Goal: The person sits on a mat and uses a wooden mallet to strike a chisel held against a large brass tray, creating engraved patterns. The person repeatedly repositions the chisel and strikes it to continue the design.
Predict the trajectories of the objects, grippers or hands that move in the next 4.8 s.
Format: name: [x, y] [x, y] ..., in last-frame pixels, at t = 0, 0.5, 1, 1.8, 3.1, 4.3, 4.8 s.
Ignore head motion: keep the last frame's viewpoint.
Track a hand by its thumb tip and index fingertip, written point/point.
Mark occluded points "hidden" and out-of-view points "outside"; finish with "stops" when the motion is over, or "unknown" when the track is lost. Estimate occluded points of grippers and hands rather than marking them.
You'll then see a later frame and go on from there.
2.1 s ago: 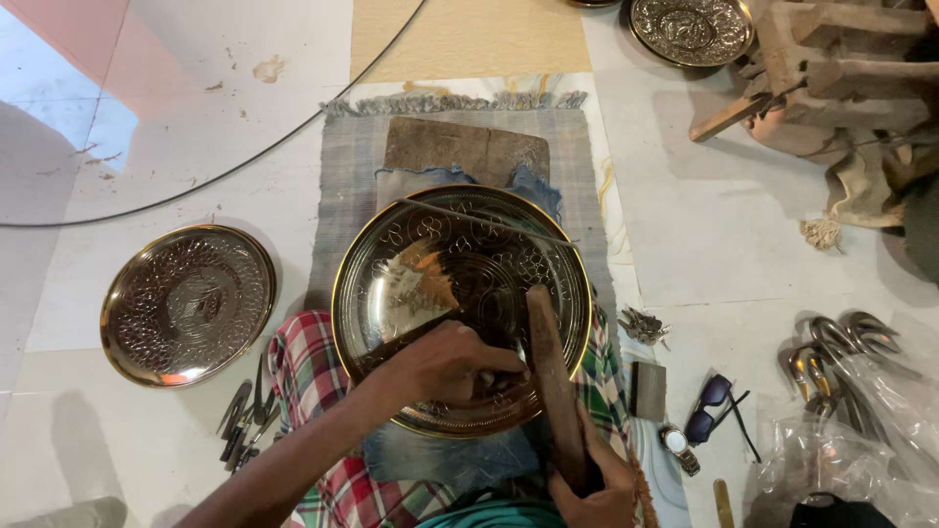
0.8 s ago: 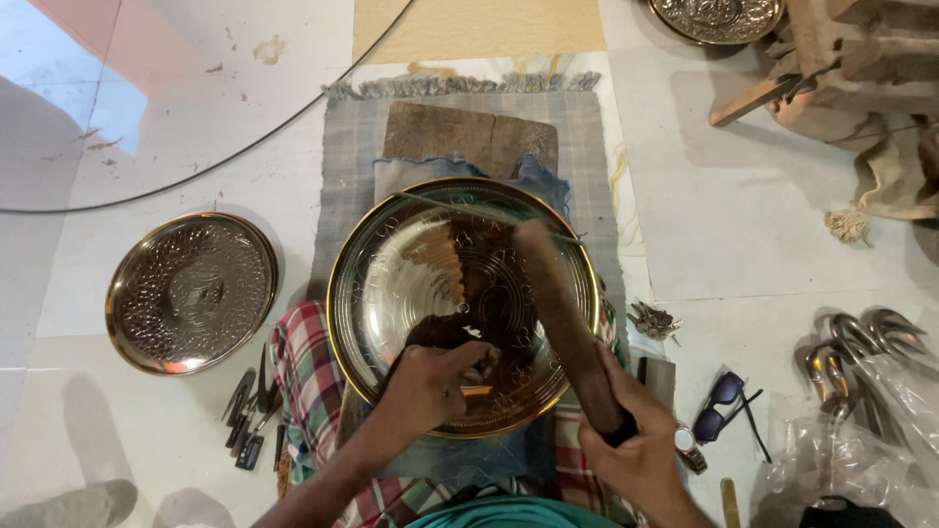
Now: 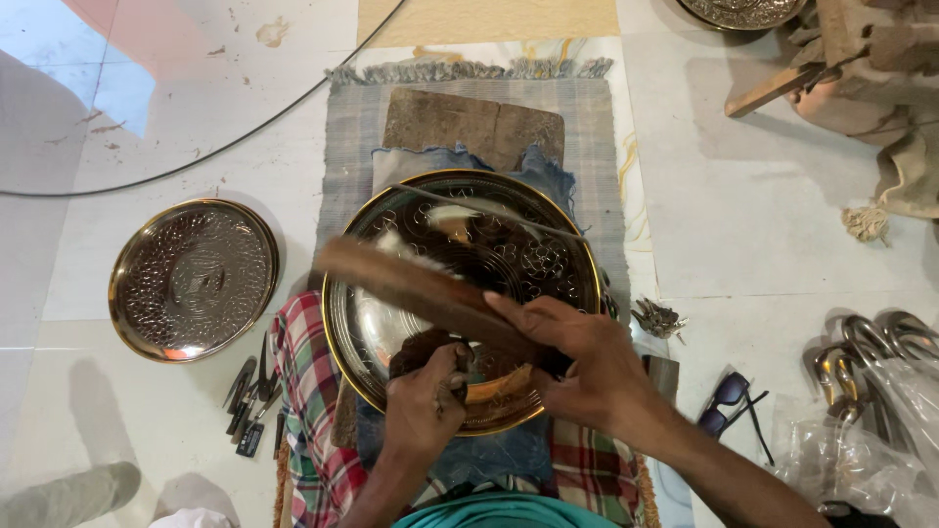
wooden mallet: [440, 301] [420, 257] [429, 274] [398, 297] [490, 329] [530, 357] [525, 326]
small metal chisel: [459, 370] [454, 356] [429, 364] [421, 360] [429, 337] [433, 325] [422, 317]
left hand: [450, 383]/[459, 349] [455, 387]/[458, 340] [430, 385]/[423, 336] [431, 368]/[406, 323] [410, 350]/[442, 325] [411, 342]/[448, 316] [390, 323]/[438, 304]
right hand: [534, 376]/[490, 292] [522, 357]/[473, 253] [519, 345]/[483, 266] [462, 356]/[404, 253] [560, 405]/[554, 324] [532, 438]/[560, 375] [539, 408]/[547, 340]

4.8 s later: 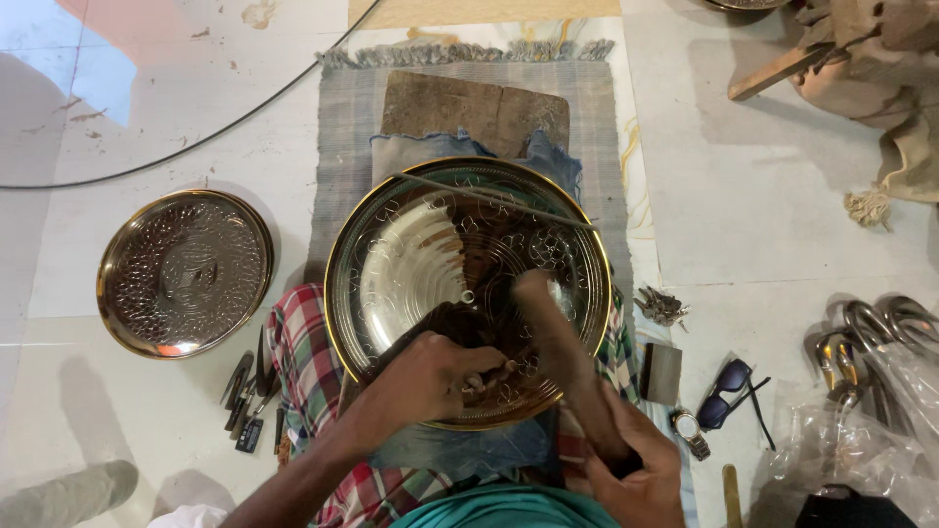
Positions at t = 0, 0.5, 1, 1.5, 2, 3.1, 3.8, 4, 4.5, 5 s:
wooden mallet: [575, 371] [508, 343] [440, 361] [432, 368] [439, 324] [430, 321] [483, 334] [506, 313] [555, 375] [578, 408]
small metal chisel: [491, 374] [466, 375] [452, 398] [448, 404] [465, 386] [466, 380] [479, 374] [484, 372] [506, 389] [509, 383]
left hand: [462, 380]/[505, 363] [462, 400]/[472, 361] [456, 397]/[436, 365] [450, 402]/[433, 372] [472, 393]/[461, 361] [474, 400]/[464, 362] [474, 398]/[484, 363] [477, 398]/[489, 365] [492, 403]/[527, 384] [488, 395]/[524, 379]
right hand: [592, 446]/[597, 385] [584, 396]/[547, 325] [526, 381]/[450, 320] [497, 416]/[437, 344] [541, 382]/[486, 301] [529, 372]/[462, 297] [575, 382]/[522, 304] [583, 397]/[541, 314] [586, 454]/[608, 389] [574, 481]/[602, 427]

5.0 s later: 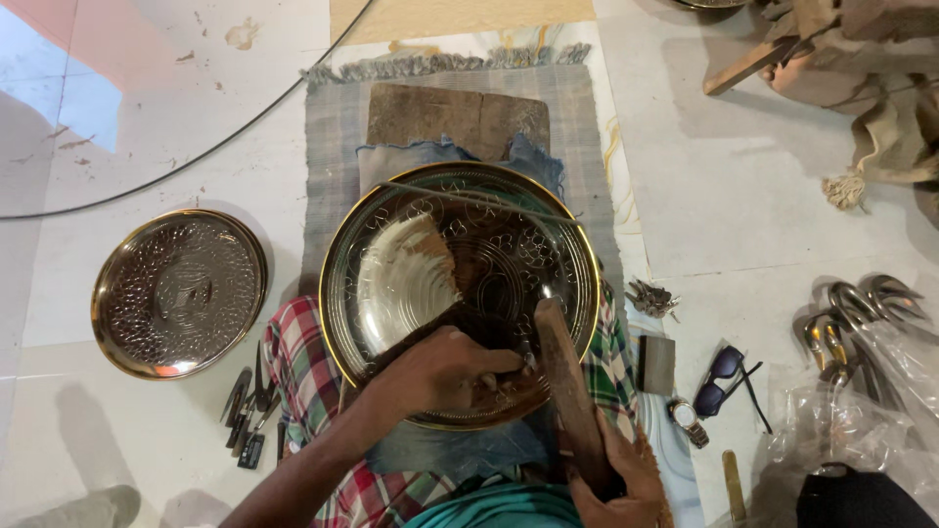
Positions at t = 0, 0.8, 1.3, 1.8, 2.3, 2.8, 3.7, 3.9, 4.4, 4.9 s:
wooden mallet: [575, 396] [574, 401] [545, 342] [559, 330] [563, 358] [569, 369] [532, 317] [497, 286] [431, 302] [379, 282]
small metal chisel: [506, 375] [503, 372] [486, 356] [432, 345] [467, 354] [477, 356] [454, 349] [444, 352] [428, 356] [425, 359]
left hand: [487, 389]/[521, 371] [490, 384]/[527, 364] [460, 381]/[498, 338] [451, 343]/[468, 330] [438, 363]/[481, 337] [447, 360]/[492, 341] [436, 378]/[460, 330] [432, 381]/[446, 331] [432, 372]/[427, 330] [435, 366]/[408, 340]
right hand: [576, 467]/[599, 412] [579, 458]/[596, 412] [592, 407]/[597, 344] [562, 411]/[583, 348] [563, 435]/[583, 370] [567, 439]/[594, 383] [570, 397]/[550, 321] [561, 360]/[524, 281] [526, 326]/[448, 267] [464, 335]/[406, 253]

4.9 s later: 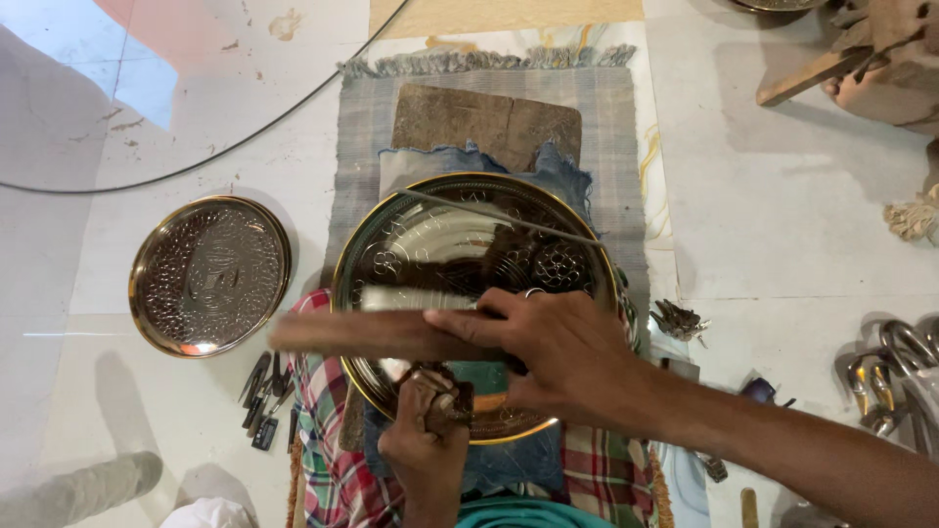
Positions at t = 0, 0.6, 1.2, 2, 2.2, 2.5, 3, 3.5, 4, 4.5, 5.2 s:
wooden mallet: [396, 334] [391, 326] [362, 320] [555, 353] [545, 361] [544, 352] [568, 362] [548, 376] [577, 370] [482, 315] [443, 286]
small metal chisel: [440, 396] [440, 382] [441, 379] [478, 350] [477, 353] [472, 347] [490, 346] [489, 352] [485, 348] [441, 345] [435, 343]
left hand: [450, 404]/[425, 375] [444, 386]/[430, 365] [445, 388]/[429, 348] [454, 361]/[489, 326] [456, 370]/[490, 336] [453, 358]/[490, 324] [455, 351]/[503, 332] [451, 356]/[516, 350] [448, 358]/[500, 336] [435, 365]/[444, 314] [439, 354]/[437, 317]
right hand: [477, 396]/[426, 305] [499, 362]/[417, 297] [470, 373]/[380, 291] [548, 438]/[573, 364] [553, 441]/[575, 371] [553, 429]/[577, 364] [561, 427]/[588, 366] [555, 447]/[589, 390] [560, 443]/[584, 377] [558, 381]/[530, 299] [537, 346]/[470, 261]

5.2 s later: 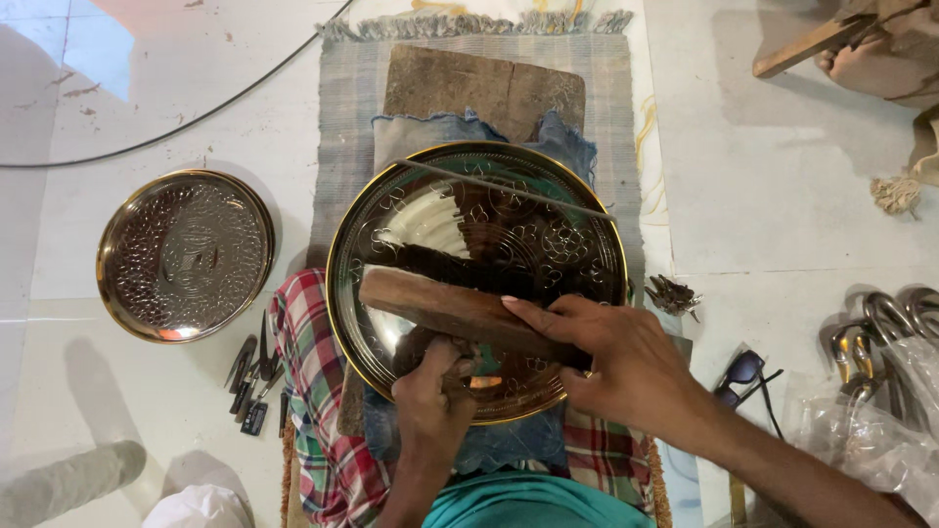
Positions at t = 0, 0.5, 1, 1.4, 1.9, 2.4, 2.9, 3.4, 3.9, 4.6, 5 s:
wooden mallet: [472, 315] [481, 302] [543, 309] [577, 351] [634, 380] [624, 310] [629, 317] [600, 316] [595, 304] [603, 310] [606, 312]
small metal chisel: [459, 367] [472, 357] [485, 361] [451, 330] [382, 360] [273, 384] [287, 410] hidden hidden hidden hidden
large gold-rimmed brass tray: [477, 282] [477, 282] [477, 282] [477, 282] [477, 282] [462, 265] [473, 244] [463, 220] [477, 216] [476, 216] [464, 205]
left hand: [463, 377]/[461, 341] [458, 375]/[471, 326] [466, 391]/[489, 346] [453, 351]/[471, 319] [402, 366]/[392, 346] [299, 392]/[291, 379] [311, 423]/[313, 417] [268, 447]/[267, 445] [416, 447]/[416, 441] [161, 322]/[176, 309] [320, 266]/[328, 232]
right hand: [573, 377]/[501, 289] [560, 373]/[528, 289] [581, 403]/[553, 319] [586, 436]/[609, 360] [589, 417]/[600, 413] [572, 355]/[584, 354] [590, 364]/[596, 352] [545, 348]/[555, 350] [553, 344]/[557, 337] [552, 336]/[556, 328] [548, 333]/[555, 334]

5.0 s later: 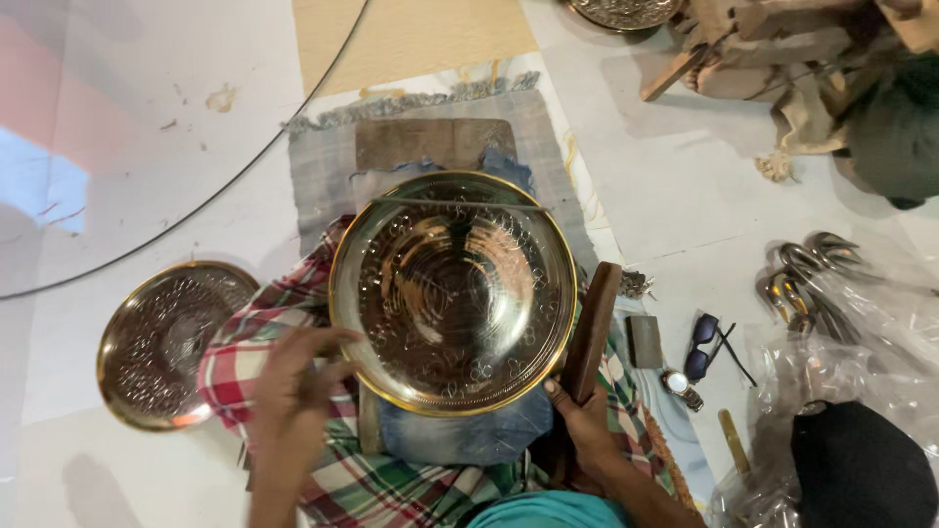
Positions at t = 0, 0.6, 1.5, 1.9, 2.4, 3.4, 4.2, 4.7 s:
wooden mallet: [587, 352] [642, 328] [650, 336] [632, 361] [588, 359] [623, 311] [584, 274] [579, 326]
small metal chisel: hidden [550, 267] [569, 306] [573, 323] [551, 338] [531, 296] [520, 291] hidden
large gold-rimmed brass tray: [453, 292] [474, 250] stops
left hand: [348, 369]/[351, 340] [532, 281]/[570, 242] [538, 307]/[586, 300] [547, 318]/[588, 325] [530, 328]/[538, 327] [503, 299]/[541, 282] [506, 291]/[525, 278] [501, 316]/[542, 306]
right hand: [544, 382]/[550, 381] [606, 366]/[615, 354] [626, 381]/[667, 338] [594, 389]/[630, 362] [579, 396]/[615, 371] [630, 361]/[642, 300] [592, 344]/[594, 282] [613, 381]/[624, 333]

